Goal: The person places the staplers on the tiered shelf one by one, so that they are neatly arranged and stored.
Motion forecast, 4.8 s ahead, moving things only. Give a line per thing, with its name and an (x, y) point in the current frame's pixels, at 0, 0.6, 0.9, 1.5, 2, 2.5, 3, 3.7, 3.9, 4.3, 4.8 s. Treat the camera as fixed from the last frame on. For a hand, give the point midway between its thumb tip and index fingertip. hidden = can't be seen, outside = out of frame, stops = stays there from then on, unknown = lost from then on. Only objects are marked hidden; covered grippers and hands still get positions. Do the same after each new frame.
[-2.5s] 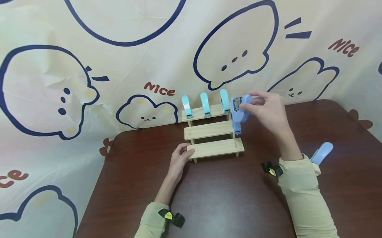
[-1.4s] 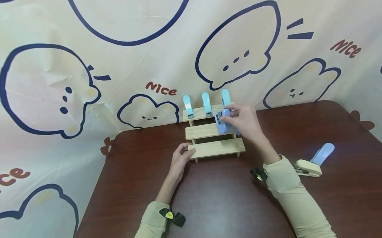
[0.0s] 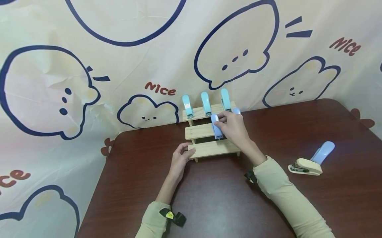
right hand: (212, 119) (212, 118) (213, 117) (236, 107) (274, 103) (300, 104) (307, 108) (312, 120) (311, 125) (312, 139) (313, 141)

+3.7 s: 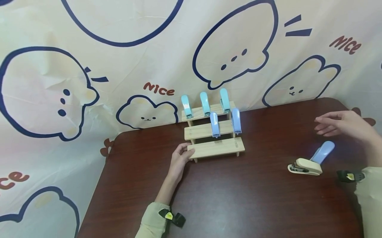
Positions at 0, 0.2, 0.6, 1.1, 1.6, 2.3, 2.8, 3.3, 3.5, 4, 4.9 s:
blue stapler: (322, 152) (322, 152) (322, 152) (321, 151) (315, 143) (305, 138) (305, 138) (304, 138) (303, 137) (304, 137) (304, 129)
right hand: (312, 119) (311, 124) (312, 139) (313, 141) (307, 136) (298, 130) (298, 130) (297, 129) (297, 128) (297, 129) (301, 119)

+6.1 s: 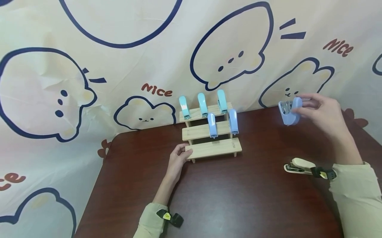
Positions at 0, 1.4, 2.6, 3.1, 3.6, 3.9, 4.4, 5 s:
blue stapler: (291, 112) (266, 102) (232, 105) (216, 110) (205, 117) (202, 120) (198, 127) (196, 131)
right hand: (291, 102) (268, 89) (233, 92) (216, 100) (204, 108) (199, 111) (193, 119) (189, 122)

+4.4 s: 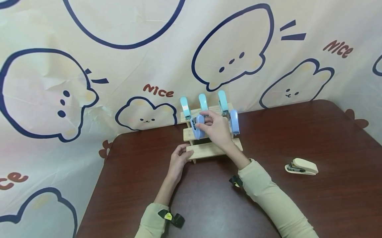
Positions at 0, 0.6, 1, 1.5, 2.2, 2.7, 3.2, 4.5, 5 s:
cream stapler: (302, 167) (302, 167) (302, 167) (302, 167) (302, 167) (302, 167) (301, 167) (275, 148) (274, 148)
right hand: (194, 119) (190, 122) (187, 122) (186, 122) (207, 111) (253, 123) (289, 156) (268, 139) (265, 144)

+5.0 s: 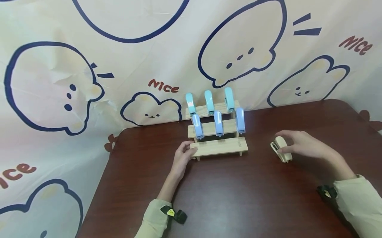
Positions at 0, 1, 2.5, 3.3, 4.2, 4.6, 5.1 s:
cream stapler: (282, 149) (285, 133) (288, 102) (266, 110) (259, 121) (258, 128) (255, 131)
right hand: (272, 144) (283, 126) (291, 92) (268, 100) (257, 111) (255, 117) (251, 122)

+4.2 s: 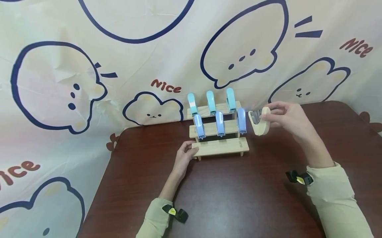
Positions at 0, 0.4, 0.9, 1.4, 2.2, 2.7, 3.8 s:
cream stapler: (260, 122) (260, 128) (256, 131) (256, 128) (256, 128) (253, 140) (245, 141)
right hand: (259, 112) (256, 118) (252, 122) (252, 120) (254, 119) (247, 131) (241, 133)

